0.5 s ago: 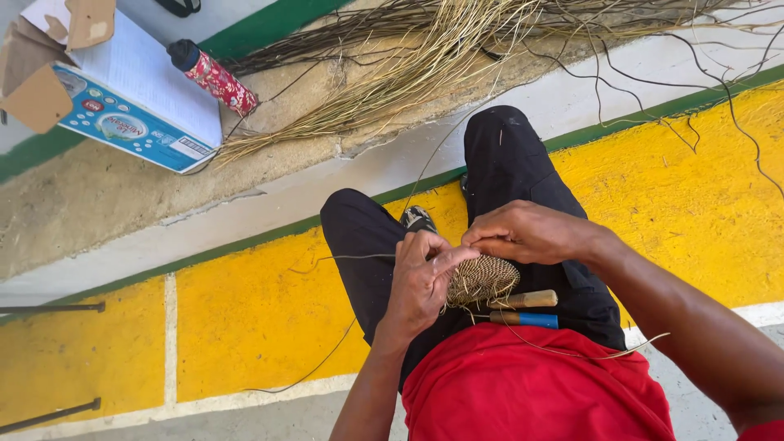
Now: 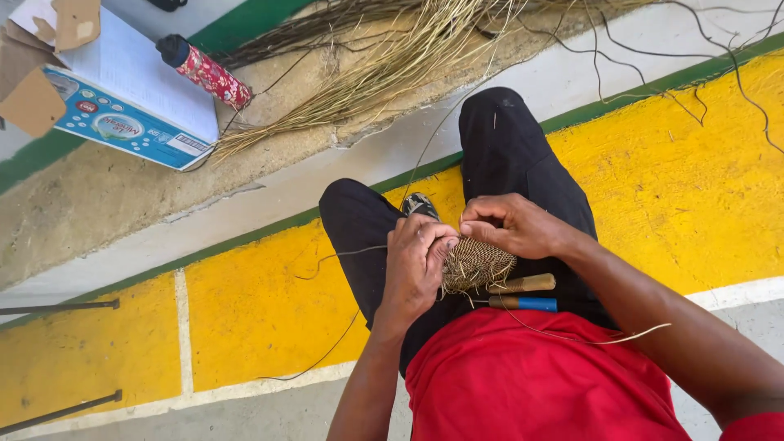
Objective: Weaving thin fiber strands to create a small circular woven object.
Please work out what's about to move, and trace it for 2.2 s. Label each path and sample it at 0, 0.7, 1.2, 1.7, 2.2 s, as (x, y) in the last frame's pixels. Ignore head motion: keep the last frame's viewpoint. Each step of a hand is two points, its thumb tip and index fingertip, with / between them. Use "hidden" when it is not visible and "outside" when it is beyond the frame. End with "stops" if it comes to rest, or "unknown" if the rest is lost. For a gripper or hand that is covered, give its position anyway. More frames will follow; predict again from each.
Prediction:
left hand: (455, 244)/(454, 239) (438, 246)/(457, 223) (452, 247)/(452, 230) (447, 234)/(447, 228) (445, 231)/(445, 228)
right hand: (467, 235)/(468, 237) (471, 242)/(464, 231) (476, 243)/(471, 234) (480, 245)/(474, 227) (509, 316)/(504, 294)

